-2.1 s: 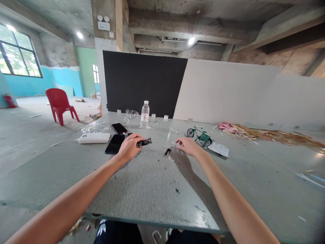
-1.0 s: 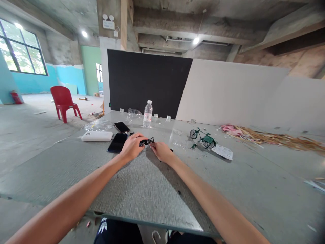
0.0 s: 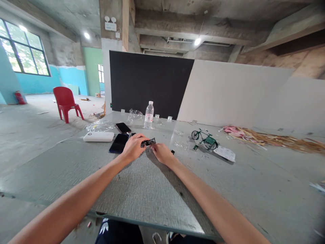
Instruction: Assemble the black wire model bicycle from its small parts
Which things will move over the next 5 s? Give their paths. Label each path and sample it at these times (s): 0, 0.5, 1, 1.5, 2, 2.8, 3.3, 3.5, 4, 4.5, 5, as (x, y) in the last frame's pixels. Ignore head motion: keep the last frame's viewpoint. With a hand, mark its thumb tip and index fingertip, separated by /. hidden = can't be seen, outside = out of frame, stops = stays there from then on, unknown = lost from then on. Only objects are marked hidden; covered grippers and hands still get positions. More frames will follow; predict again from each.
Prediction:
small screwdriver: hidden hidden hidden (169, 144) (165, 147) (162, 149) (159, 150) stops
left hand: (145, 145)/(150, 141) (145, 145)/(150, 141) (145, 145)/(149, 140) (145, 150)/(150, 146) (148, 151)/(151, 152) (151, 154)/(150, 156) stops
right hand: (153, 147)/(150, 148) (153, 148)/(150, 148) (153, 147)/(149, 147) (166, 143)/(161, 143) (161, 146)/(155, 147) (159, 149)/(154, 150) (160, 150)/(160, 153) (160, 150)/(159, 153) stops

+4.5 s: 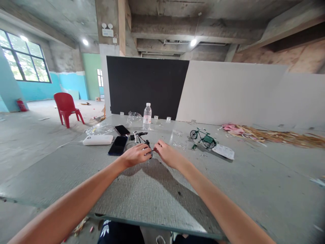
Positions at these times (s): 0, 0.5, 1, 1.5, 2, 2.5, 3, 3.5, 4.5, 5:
black wire model bicycle: (144, 142) (144, 141) (146, 140) (149, 136) (145, 142) (143, 140) (143, 140) (145, 138) (146, 137) (143, 138)
small screwdriver: (155, 150) (155, 150) (164, 141) (169, 138) (162, 144) (155, 149) (153, 150) hidden hidden (151, 148)
left hand: (149, 155)/(147, 157) (149, 155)/(146, 157) (148, 151)/(149, 152) (142, 138)/(142, 140) (148, 144)/(145, 140) stops
right hand: (158, 151)/(155, 152) (160, 151)/(156, 152) (156, 140)/(158, 146) (156, 140)/(163, 143) (160, 140)/(160, 145) (154, 148)/(156, 150) (156, 151)/(155, 152) (153, 147)/(152, 155) (154, 151)/(152, 152) (154, 151)/(151, 152)

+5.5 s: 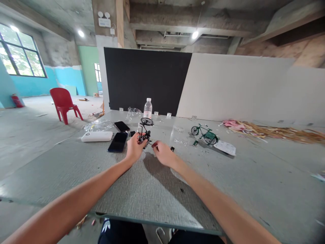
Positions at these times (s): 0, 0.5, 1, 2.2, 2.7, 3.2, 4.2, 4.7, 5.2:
black wire model bicycle: (145, 132) (145, 132) (143, 133) (149, 148) (146, 148) stops
small screwdriver: (155, 142) (158, 141) (161, 139) (168, 132) (174, 136) hidden hidden hidden hidden
right hand: (155, 147)/(152, 148) (154, 144)/(153, 147) (159, 139)/(158, 145) (157, 135)/(166, 138) (176, 138)/(172, 140) (165, 141)/(161, 142) (158, 143)/(155, 144) stops

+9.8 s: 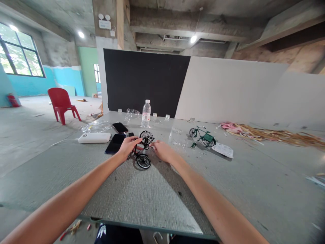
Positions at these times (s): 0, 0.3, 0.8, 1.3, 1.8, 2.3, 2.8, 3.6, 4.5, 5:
black wire model bicycle: (143, 149) (143, 149) (143, 149) (142, 149) (142, 141) (143, 140) stops
left hand: (144, 138)/(143, 140) (144, 138)/(143, 140) (144, 138)/(143, 140) (143, 138)/(142, 139) (142, 134)/(139, 133) (143, 135)/(140, 134) (144, 136)/(142, 136) stops
right hand: (155, 148)/(149, 147) (155, 148)/(149, 147) (154, 148)/(149, 146) (156, 146)/(150, 146) (156, 134)/(148, 130) (155, 134)/(148, 129) (155, 133)/(148, 129) (155, 133)/(149, 130) stops

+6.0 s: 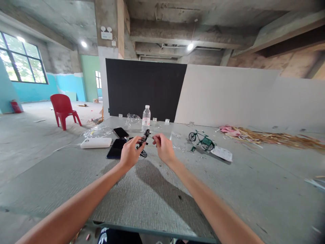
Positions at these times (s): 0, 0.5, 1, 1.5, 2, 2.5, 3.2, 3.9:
black wire model bicycle: (143, 142) (144, 141) (144, 142) (142, 141) (142, 142) (143, 143) (150, 143) (150, 145)
left hand: (145, 143)/(144, 142) (145, 143)/(144, 142) (145, 144)/(144, 143) (142, 143)/(143, 133) (143, 144)/(145, 136) (144, 146)/(143, 131) (144, 145)/(138, 137) (140, 142)/(143, 144)
right hand: (155, 138)/(152, 139) (154, 140)/(152, 139) (153, 140)/(151, 140) (152, 142)/(148, 142) (150, 140)/(149, 147) (150, 145)/(155, 146) (159, 139)/(166, 141) (154, 153)/(161, 146)

